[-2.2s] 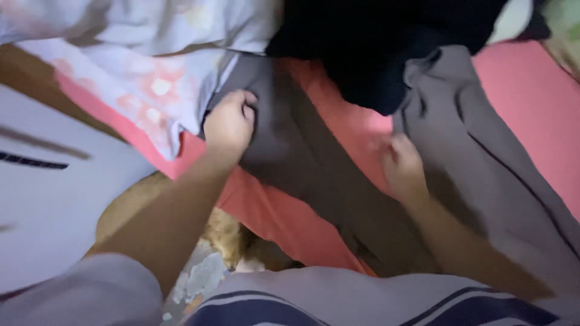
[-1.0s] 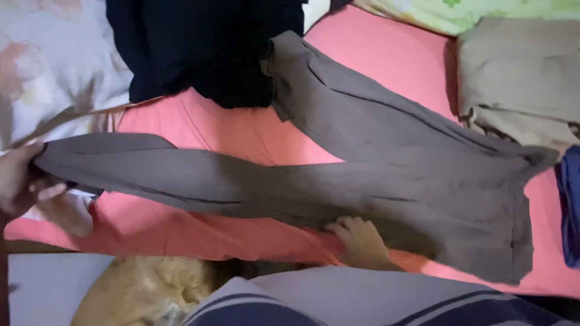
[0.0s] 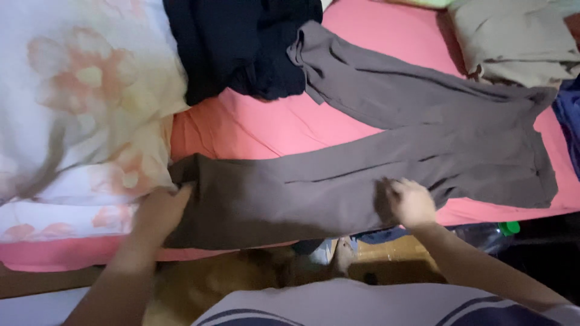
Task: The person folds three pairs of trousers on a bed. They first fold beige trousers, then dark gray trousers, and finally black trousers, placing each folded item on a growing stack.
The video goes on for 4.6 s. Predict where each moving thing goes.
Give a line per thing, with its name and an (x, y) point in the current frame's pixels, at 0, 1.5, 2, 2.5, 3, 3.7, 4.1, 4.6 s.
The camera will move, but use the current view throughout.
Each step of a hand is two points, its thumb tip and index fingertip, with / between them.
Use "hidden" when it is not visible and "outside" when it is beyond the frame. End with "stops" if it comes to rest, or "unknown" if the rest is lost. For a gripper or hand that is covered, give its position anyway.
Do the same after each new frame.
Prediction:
dark gray trousers: (381, 149) (354, 131) (386, 132) (384, 149) (387, 135) (439, 143) (432, 135) (432, 135)
stack of folded beige trousers: (512, 38) (512, 38) (512, 38) (512, 38) (512, 38) outside (546, 54) (573, 26)
left hand: (188, 188)/(175, 194) (169, 147)/(169, 125) (225, 176)/(212, 153) (271, 159)/(263, 134) (435, 146)/(448, 119) (554, 57)/(537, 50) (471, 31)/(457, 50) (452, 34)/(447, 51)
right hand: (389, 190)/(392, 186) (321, 117)/(320, 114) (359, 146)/(365, 121) (458, 167)/(463, 149) (503, 185)/(515, 165) (523, 188)/(538, 189) (563, 126)/(539, 131) (539, 82)/(525, 87)

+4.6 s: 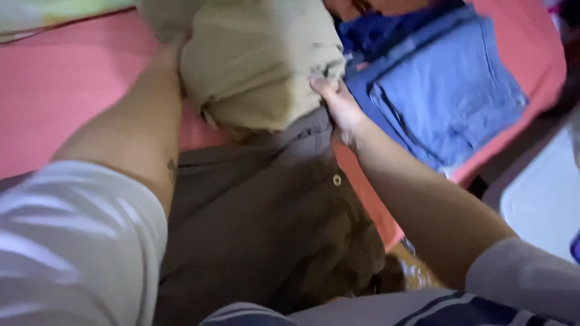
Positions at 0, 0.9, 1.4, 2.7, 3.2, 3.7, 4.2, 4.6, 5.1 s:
dark gray trousers: (199, 263) (199, 263) (199, 263) (239, 235) (259, 226) (142, 288) outside outside outside
stack of folded beige trousers: (254, 59) (184, 36) (173, 23) outside stops
left hand: (184, 40)/(209, 51) (190, 80)/(203, 94) (190, 52)/(199, 69) (298, 49)/(293, 42) (301, 59)/(299, 20) (158, 150)/(134, 113) outside outside outside
right hand: (318, 80)/(316, 75) outside/(255, 3) (248, 16)/(255, 8) (380, 192)/(385, 166) (389, 169)/(384, 155) (282, 171)/(268, 149) (96, 247)/(69, 226) (28, 303)/outside outside

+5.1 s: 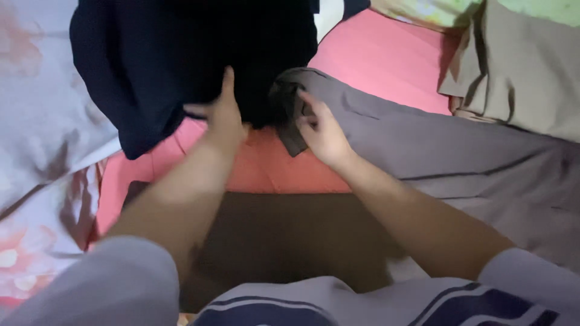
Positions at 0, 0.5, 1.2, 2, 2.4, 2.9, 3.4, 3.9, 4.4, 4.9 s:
dark gray trousers: (349, 199) (349, 199) (349, 199) (378, 210) (358, 220) (375, 210) (364, 216) (377, 219) (396, 219) (405, 212)
pile of black clothes: (190, 54) (180, 56) (204, 44) (210, 18) stops
left hand: (231, 76)/(192, 116) (228, 111)/(209, 119) (217, 73)/(195, 78) (229, 114)/(228, 116) (137, 103)/(147, 104) (162, 132)/(153, 120) (256, 204)/(264, 176) (227, 185)/(254, 164) (207, 186)/(225, 158) (282, 195)/(290, 161)
right hand: (299, 124)/(300, 95) (252, 109)/(255, 63) (255, 72)/(268, 63) (337, 157)/(329, 143) (321, 192)/(317, 166) (356, 141)/(356, 116) (388, 213)/(392, 179) (423, 224)/(407, 199) (489, 231)/(495, 212) (457, 188)/(466, 180)

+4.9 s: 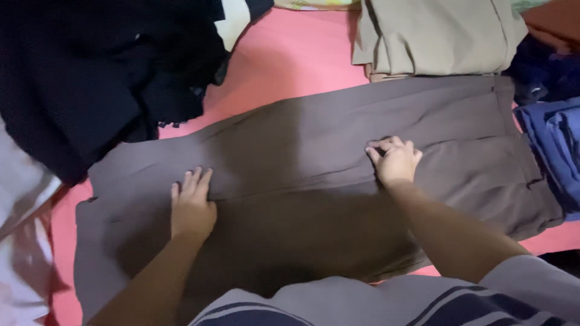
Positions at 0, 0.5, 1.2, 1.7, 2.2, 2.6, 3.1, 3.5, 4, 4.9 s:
dark gray trousers: (313, 186) (321, 201) (307, 201) (314, 210) (277, 169) (287, 157) (280, 149) (280, 156) (277, 168) (270, 163)
left hand: (207, 203)/(205, 170) (267, 196)/(267, 163) (155, 298)/(143, 310) (134, 286)/(135, 280) (85, 168)/(107, 153) (78, 179)/(94, 171) (63, 151)/(75, 140) (92, 157)/(100, 153) (116, 211)/(83, 239) (102, 211)/(119, 199)
right hand: (367, 152)/(374, 143) (543, 190)/(537, 189) (540, 233)/(558, 232) (559, 248)/outside (479, 141)/(496, 137) (491, 109)/(483, 111) (490, 81)/(486, 78) (435, 103)/(444, 82) (369, 160)/(369, 135) (372, 168)/(380, 144)

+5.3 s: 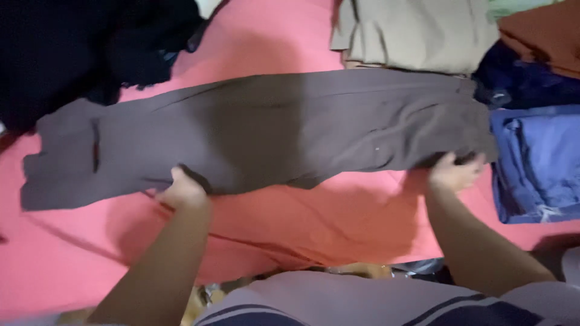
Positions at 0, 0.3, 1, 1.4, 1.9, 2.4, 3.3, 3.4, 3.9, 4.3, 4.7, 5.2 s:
dark gray trousers: (272, 131) (292, 124) (356, 101) (379, 90) (381, 93) (431, 145) (418, 105) (411, 109) (385, 131) (371, 133) (355, 134) (360, 134)
left hand: (174, 169)/(150, 186) (284, 136)/(278, 120) (482, 81)/(477, 65) (500, 77)/(493, 72) (490, 76)/(488, 65) (571, 64)/(576, 53) (521, 80)/(532, 64) (478, 87)/(492, 70) (240, 151)/(223, 127) (169, 166)/(152, 151) (167, 154)/(150, 150) (141, 126)/(136, 122)
right hand: (451, 156)/(483, 150) (487, 124)/(489, 129) (526, 84)/(528, 85) (525, 112)/(543, 103) (519, 130)/(519, 138) outside outside (561, 98)/(567, 86) (395, 116)/(389, 97) (314, 120)/(308, 103) (289, 128)/(290, 121) (358, 121)/(354, 106)

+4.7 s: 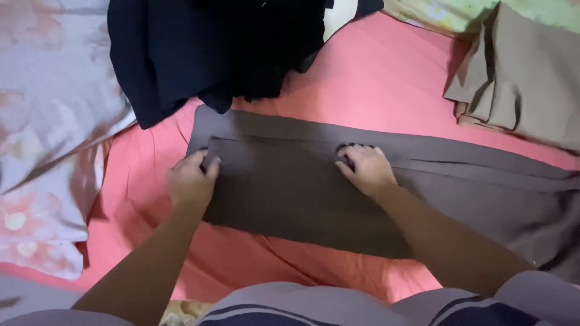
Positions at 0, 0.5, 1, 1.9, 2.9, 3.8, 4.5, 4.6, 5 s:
dark gray trousers: (412, 195) (419, 199) (412, 196) (426, 170) (467, 196) (524, 210) (508, 210) (498, 207) (471, 198)
left hand: (218, 161)/(204, 152) (203, 132)/(199, 125) (189, 124)/(187, 116) (225, 95)/(215, 89) (294, 131)/(287, 113) (366, 188)/(372, 171) (351, 167)/(343, 160) (336, 163)/(331, 156) (420, 155)/(432, 143)
right hand: (341, 165)/(344, 158) (417, 177)/(417, 159) (432, 191)/(433, 182) (443, 124)/(448, 122) (390, 179)/(400, 157) (448, 177)/(462, 150) (491, 214)/(493, 195) (515, 216)/(517, 199) (575, 194)/(572, 176)

